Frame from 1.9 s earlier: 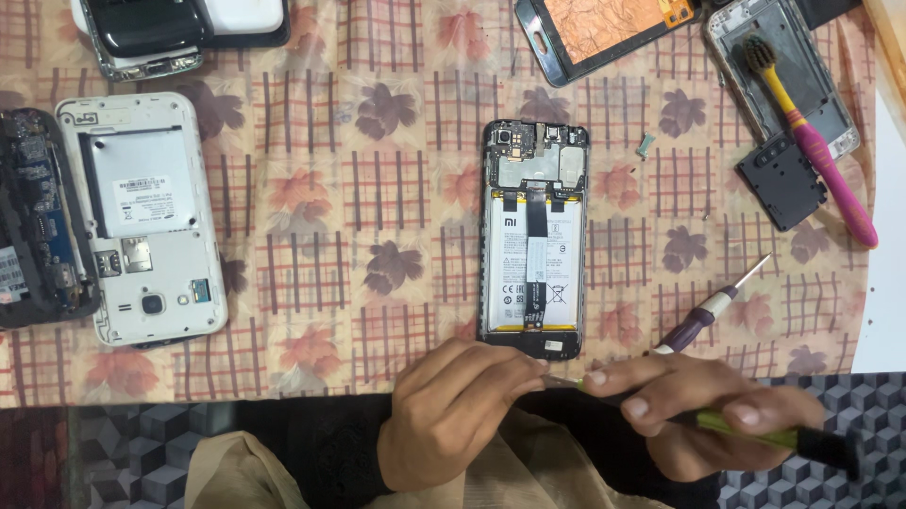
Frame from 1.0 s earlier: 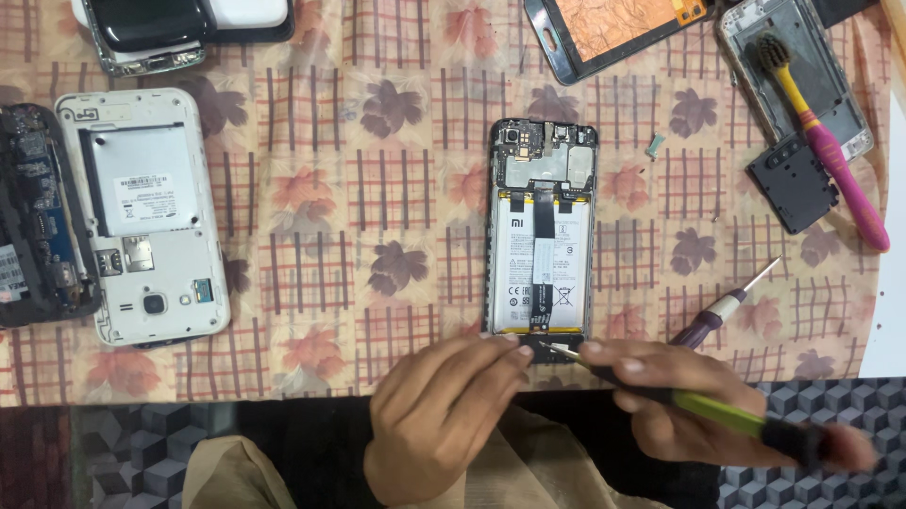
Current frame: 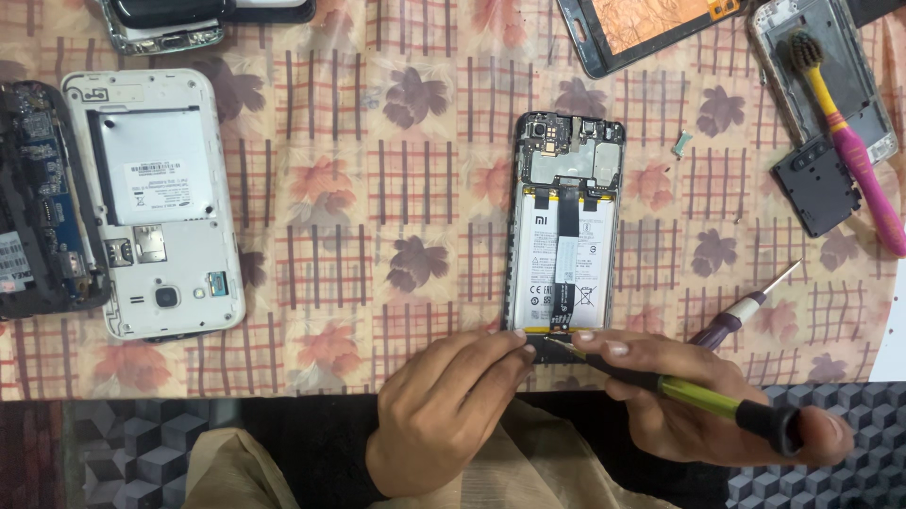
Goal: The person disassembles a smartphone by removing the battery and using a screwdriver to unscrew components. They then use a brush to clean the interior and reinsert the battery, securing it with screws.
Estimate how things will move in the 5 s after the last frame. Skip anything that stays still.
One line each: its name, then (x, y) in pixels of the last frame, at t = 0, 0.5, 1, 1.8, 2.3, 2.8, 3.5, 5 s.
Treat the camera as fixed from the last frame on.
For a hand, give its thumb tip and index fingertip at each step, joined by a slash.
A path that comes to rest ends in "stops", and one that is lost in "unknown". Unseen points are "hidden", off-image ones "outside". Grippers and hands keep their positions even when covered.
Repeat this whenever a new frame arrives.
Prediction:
green and black screwdriver: (671, 386) (664, 393) (642, 393) (635, 411) (635, 405) (622, 374) (638, 394) (895, 260)
right hand: (740, 400)/(626, 369) (655, 397)/(634, 363) (611, 406)/(770, 418) (592, 391)/(721, 410) (626, 456)/(753, 444) (673, 443)/(624, 362) (647, 481)/(627, 351) (819, 248)/outside

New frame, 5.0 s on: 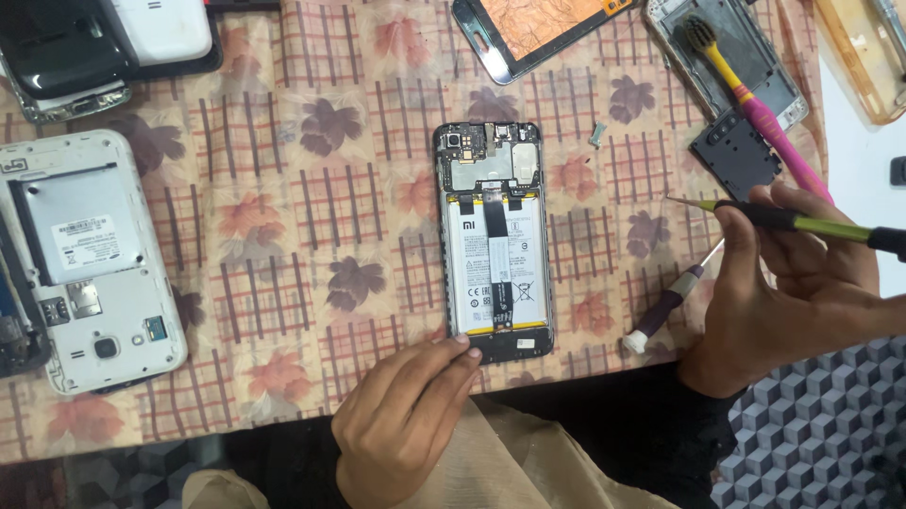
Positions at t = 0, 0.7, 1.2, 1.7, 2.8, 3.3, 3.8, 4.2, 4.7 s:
green and black screwdriver: (797, 222) (618, 345) (616, 342) (622, 361) (639, 418) (657, 394) (627, 398) (600, 400) (544, 420)
left hand: (472, 364)/(466, 351) (498, 408)/(485, 370) (488, 398)/(473, 381) (480, 390)/(468, 382) (482, 382)/(469, 377) (495, 392)/(472, 366) (480, 381)/(466, 360) (477, 377)/(467, 361) (471, 373)/(462, 363)
right hand: (739, 220)/outside (573, 372)/(697, 285) (583, 366)/(709, 303) (560, 371)/(570, 335) (758, 413)/(613, 393) (778, 404)/(639, 384) (741, 416)/(610, 387) (716, 432)/(606, 383) (585, 475)/(562, 419)

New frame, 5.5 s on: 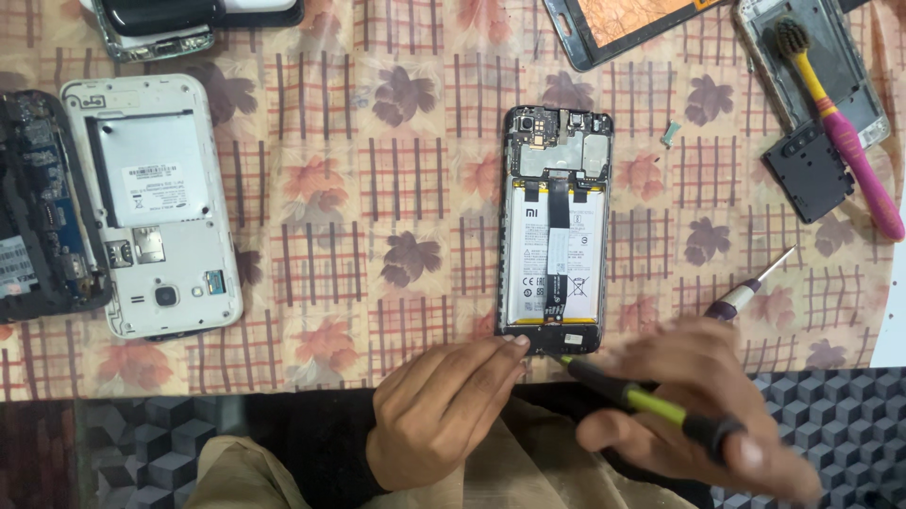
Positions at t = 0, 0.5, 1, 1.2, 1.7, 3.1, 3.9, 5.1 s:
green and black screwdriver: (636, 397) (633, 409) (627, 408) (632, 409) (641, 429) (693, 396) (649, 409) (645, 408)
left hand: (521, 357)/(516, 340) (520, 358)/(515, 342) (503, 361)/(501, 340) (504, 356)/(499, 339) (509, 364)/(503, 345) (518, 365)/(514, 342) stops
right hand: (591, 411)/(694, 370) (602, 410)/(674, 385) (593, 431)/(725, 417) (592, 428)/(686, 411) (630, 415)/(702, 387) (658, 397)/(842, 453) (614, 419)/(624, 395) (648, 444)/(686, 392)

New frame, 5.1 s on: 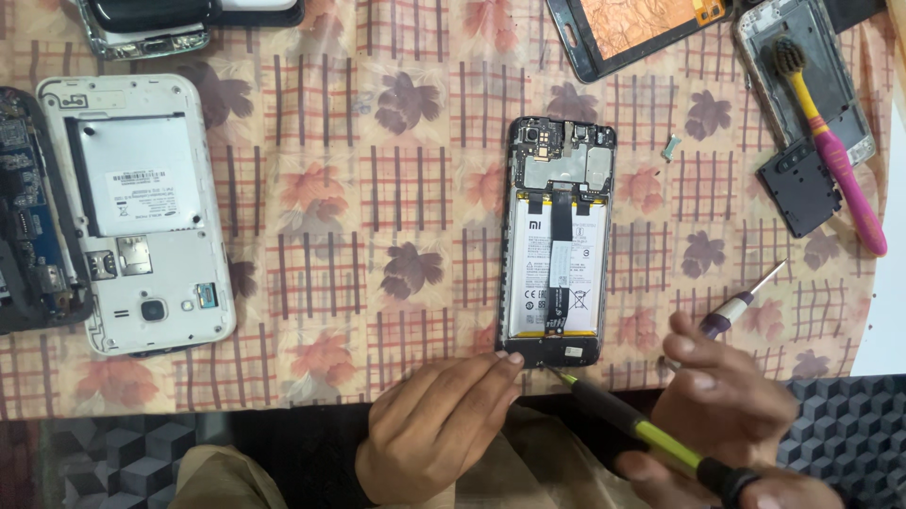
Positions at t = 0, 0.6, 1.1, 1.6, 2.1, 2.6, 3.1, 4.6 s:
green and black screwdriver: (644, 428) (646, 427) (654, 420) (652, 417) (669, 425) (681, 445) (666, 411) (648, 404)
left hand: (517, 380)/(509, 358) (517, 377)/(510, 356) (515, 376)/(508, 357) (512, 375)/(506, 356) (515, 376)/(508, 355) (533, 392)/(515, 372) (459, 330)/(457, 310) (454, 340)/(446, 326)
right hand: (647, 465)/(685, 412) (625, 451)/(746, 459) (638, 447)/(712, 423) (719, 443)/(647, 389) (670, 432)/(651, 377) (645, 440)/(676, 413) (766, 431)/(639, 384) (635, 450)/(750, 445)

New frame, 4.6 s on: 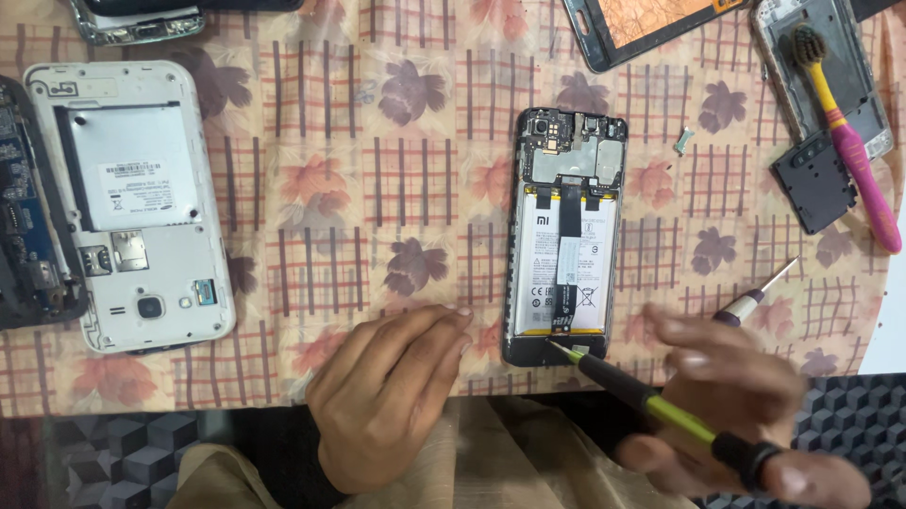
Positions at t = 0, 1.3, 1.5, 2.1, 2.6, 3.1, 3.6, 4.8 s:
right hand: (641, 449)/(766, 451) (697, 428)/(721, 386) (709, 428)/(726, 418) (642, 419)/(739, 409) (628, 429)/(760, 432) (663, 419)/(703, 372) (623, 426)/(775, 442) (640, 429)/(718, 403)

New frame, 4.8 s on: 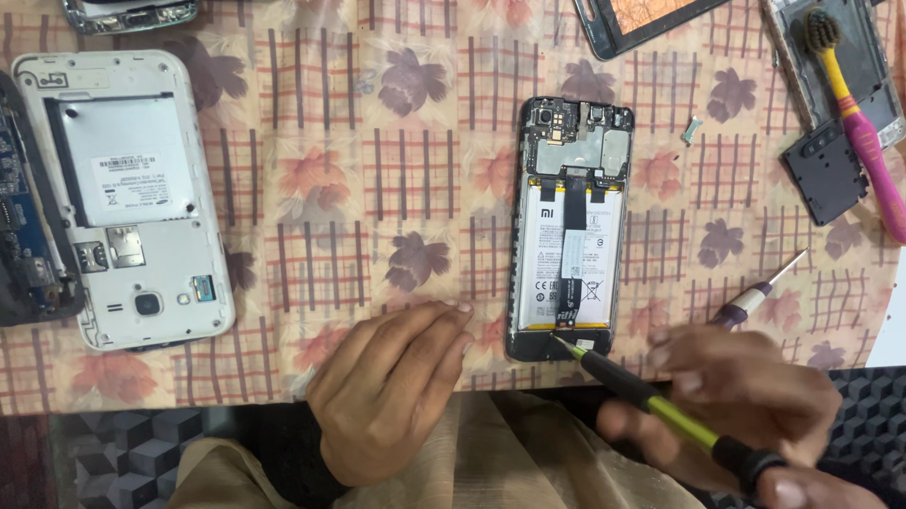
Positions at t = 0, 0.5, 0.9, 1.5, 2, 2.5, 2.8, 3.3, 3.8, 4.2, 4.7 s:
green and black screwdriver: (657, 404) (666, 398) (673, 393) (748, 426) (739, 420) (715, 435) (714, 431) (732, 416) (711, 411) (711, 427) (716, 417)
right hand: (646, 423)/(728, 400) (649, 401)/(705, 371) (718, 415)/(667, 383) (740, 422)/(768, 403) (713, 422)/(765, 402) (687, 433)/(738, 409) (691, 429)/(756, 402) (706, 452)/(753, 425) (699, 444)/(725, 394) (681, 431)/(726, 408) (693, 432)/(810, 432)

